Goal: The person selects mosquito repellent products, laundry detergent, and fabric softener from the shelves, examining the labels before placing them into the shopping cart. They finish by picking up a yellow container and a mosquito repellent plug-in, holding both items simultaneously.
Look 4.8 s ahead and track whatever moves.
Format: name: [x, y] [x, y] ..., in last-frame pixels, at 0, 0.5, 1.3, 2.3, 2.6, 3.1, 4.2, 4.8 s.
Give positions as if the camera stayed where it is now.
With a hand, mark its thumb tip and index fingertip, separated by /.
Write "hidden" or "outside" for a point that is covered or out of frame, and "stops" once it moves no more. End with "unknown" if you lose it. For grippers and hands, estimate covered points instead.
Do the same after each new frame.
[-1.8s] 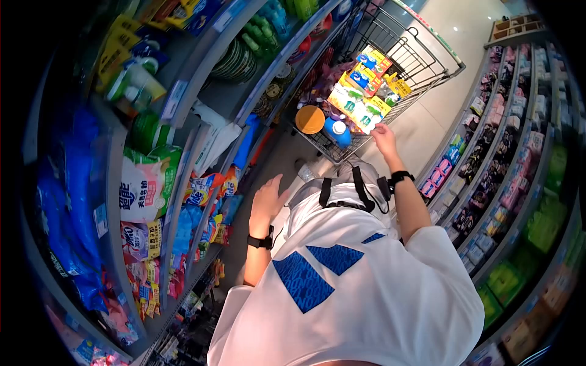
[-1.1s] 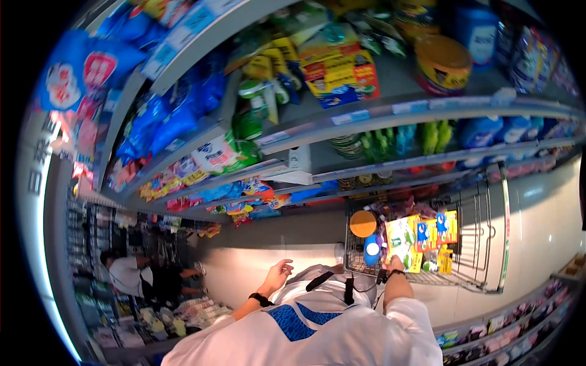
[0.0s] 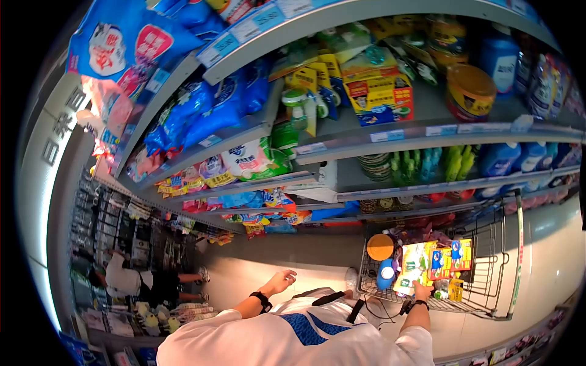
yellow mosquito repellent plug-in blister pack: [412, 275] [411, 285] [378, 240] [410, 173] [357, 127] [321, 104] [313, 112] [313, 112]
left hand: [293, 277]/[295, 273] [312, 275]/[313, 270] [335, 229]/[343, 230] [339, 215]/[333, 182] [315, 237]/[317, 217] [303, 256]/[306, 241] [329, 278]/[333, 266] [328, 290]/[331, 281]
right hand: [413, 280]/[430, 284] [411, 286]/[434, 290] [409, 259]/[433, 245] [390, 179]/[435, 155] [341, 133]/[376, 103] [323, 120]/[332, 89] [405, 279]/[409, 280] [415, 257]/[411, 260]

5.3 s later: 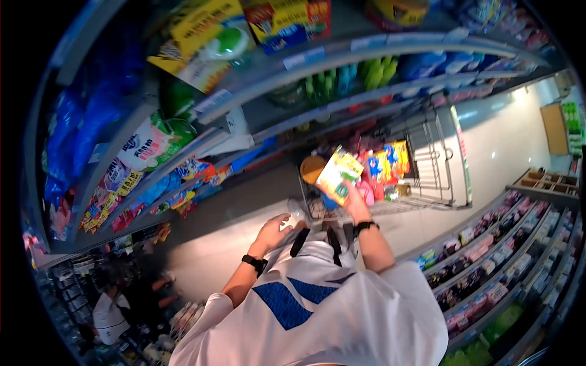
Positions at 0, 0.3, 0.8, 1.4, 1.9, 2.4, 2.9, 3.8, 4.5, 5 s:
yellow mosquito repellent plug-in blister pack: [339, 175] [300, 182] [271, 103] [218, 47] [210, 56] stops
yellow, blue and red mosquito repellent box: [377, 165] [377, 165] [377, 165] [377, 165] [377, 165] [377, 165] [377, 165] [382, 164] [342, 209] [326, 261]
left hand: [291, 226]/[288, 213] [301, 192]/[287, 172] [213, 120]/[182, 99] [192, 84]/[194, 78] [188, 83]/[182, 70] [212, 126]/[188, 114] [270, 222]/[269, 214] [286, 245]/[284, 239] [315, 239]/[282, 196] [313, 278]/[271, 249]
right hand: [342, 179]/[339, 176] [315, 195]/[319, 169] [269, 114]/[316, 63] [222, 68]/[256, 13] [233, 71]/[246, 25] [349, 106]/[358, 94] [394, 202]/[389, 203] [389, 170]/[380, 170] [364, 223]/[367, 209] [354, 278]/[346, 247]

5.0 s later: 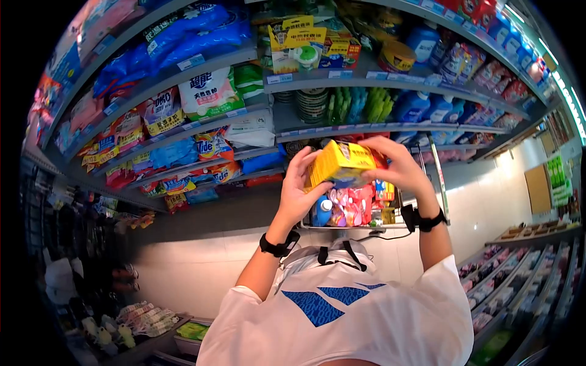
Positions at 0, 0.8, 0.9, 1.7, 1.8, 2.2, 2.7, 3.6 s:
yellow, blue and red mosquito repellent box: [344, 165] [344, 51] [347, 57] stops
yellow, blue and red mosquito repellent box: [385, 190] [385, 190] [385, 190] [385, 186] [384, 186] [392, 180] [383, 166] [367, 49]
left hand: [331, 184]/[310, 145] [330, 203]/[314, 196] [334, 201]/[318, 194] [349, 224]/[341, 217] [348, 225]/[339, 219] [342, 225]/[334, 215] [365, 163]/[355, 151] [367, 52]/[356, 34]
right hand: [365, 175]/[362, 142] [355, 59]/[355, 43] [374, 59]/[375, 49] [385, 193]/[392, 194] [384, 191]/[389, 193] [389, 184]/[394, 185] [399, 163]/[403, 157] [429, 158]/[426, 153]

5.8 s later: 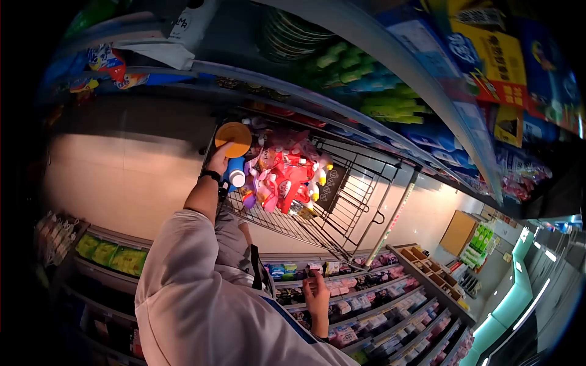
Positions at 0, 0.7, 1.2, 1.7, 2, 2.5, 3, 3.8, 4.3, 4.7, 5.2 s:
yellow tub with orange lid: [233, 139] [235, 140] [233, 137] [233, 141] [237, 160] [319, 285] [355, 308] [467, 279] [550, 137] [538, 123] [538, 123]
left hand: [230, 144]/[232, 138] [220, 134]/[229, 130] [255, 136]/[222, 141] [257, 132]/[216, 142] [257, 162]/[213, 164] [320, 307]/[316, 287] [348, 341]/[363, 323] [441, 305]/[492, 298] [520, 216]/[557, 199] [269, 206]/[266, 189] [247, 194]/[234, 182]
right hand: [306, 279]/[313, 270] [293, 280]/[300, 270] [291, 280]/[297, 271] [298, 289]/[304, 280] [310, 288]/[315, 278] [350, 305]/[358, 282] [381, 310]/[374, 295] [450, 317]/[493, 288] [557, 161]/[563, 157] [495, 187]/[514, 185] [345, 258]/[344, 253]

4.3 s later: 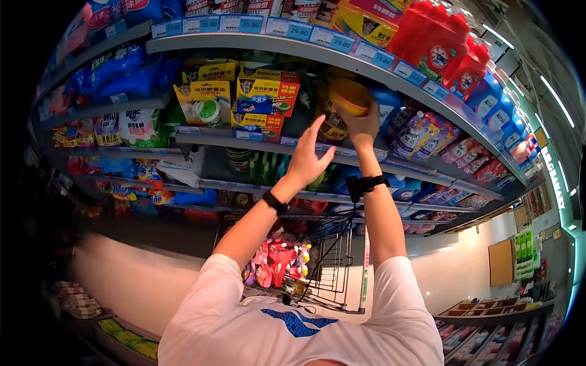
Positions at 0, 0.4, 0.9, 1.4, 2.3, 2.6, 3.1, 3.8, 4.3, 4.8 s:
blue laundry detergent bottle with white cap: [234, 261] [234, 261] [237, 260] [237, 265] [237, 249] [267, 278] [308, 319] [331, 352] [388, 343] [406, 324]
left hand: [331, 148]/[321, 117] [251, 260]/[247, 248] [244, 269]/[235, 262] [243, 272]/[227, 263] [247, 257]/[232, 243] [277, 293]/[261, 265] [288, 341]/[292, 319] [307, 339]/[337, 342] [438, 353]/[428, 341] outside/[384, 346]
right hand: [338, 105]/[364, 95] [345, 159]/[362, 146] [331, 302]/[330, 298] [341, 322]/[343, 318] [329, 333]/[332, 329] [313, 321]/[322, 304] [330, 361]/[331, 322] [353, 339]/[384, 340] [410, 304]/[378, 298] [454, 305]/[430, 304]

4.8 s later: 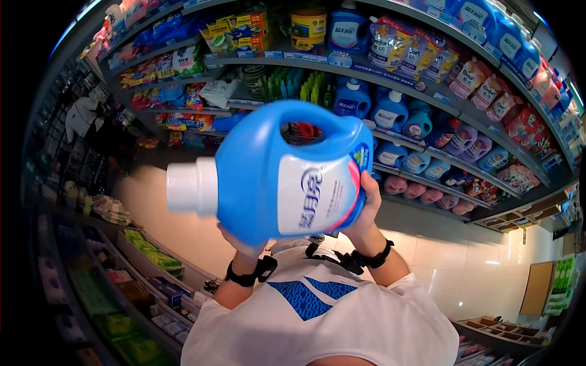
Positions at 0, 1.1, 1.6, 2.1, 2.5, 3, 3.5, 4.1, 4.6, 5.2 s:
blue laundry detergent bottle with white cap: [291, 174] [288, 158] [366, 30] [342, 33] [344, 34] stops
wire shopping cart: [295, 182] [295, 182] [295, 182] [295, 182] [295, 178] [294, 182] [292, 180] [295, 178] [298, 186] [316, 196]
left hand: [229, 225]/[250, 183] [282, 171]/[250, 129] [295, 193]/[281, 183] [316, 203]/[306, 198] [319, 209]/[307, 205] [327, 216]/[315, 212] [325, 221]/[311, 216] [314, 219]/[302, 213] [276, 242]/[270, 234] [280, 250]/[273, 240]
right hand: [366, 171]/[328, 157] [295, 161]/[299, 144] [367, 41]/[378, 35] [350, 39]/[359, 35] [351, 32]/[359, 31] [357, 52]/[368, 36] [352, 64]/[364, 48] [338, 201]/[334, 198] [318, 221]/[326, 222] [348, 240]/[356, 241]

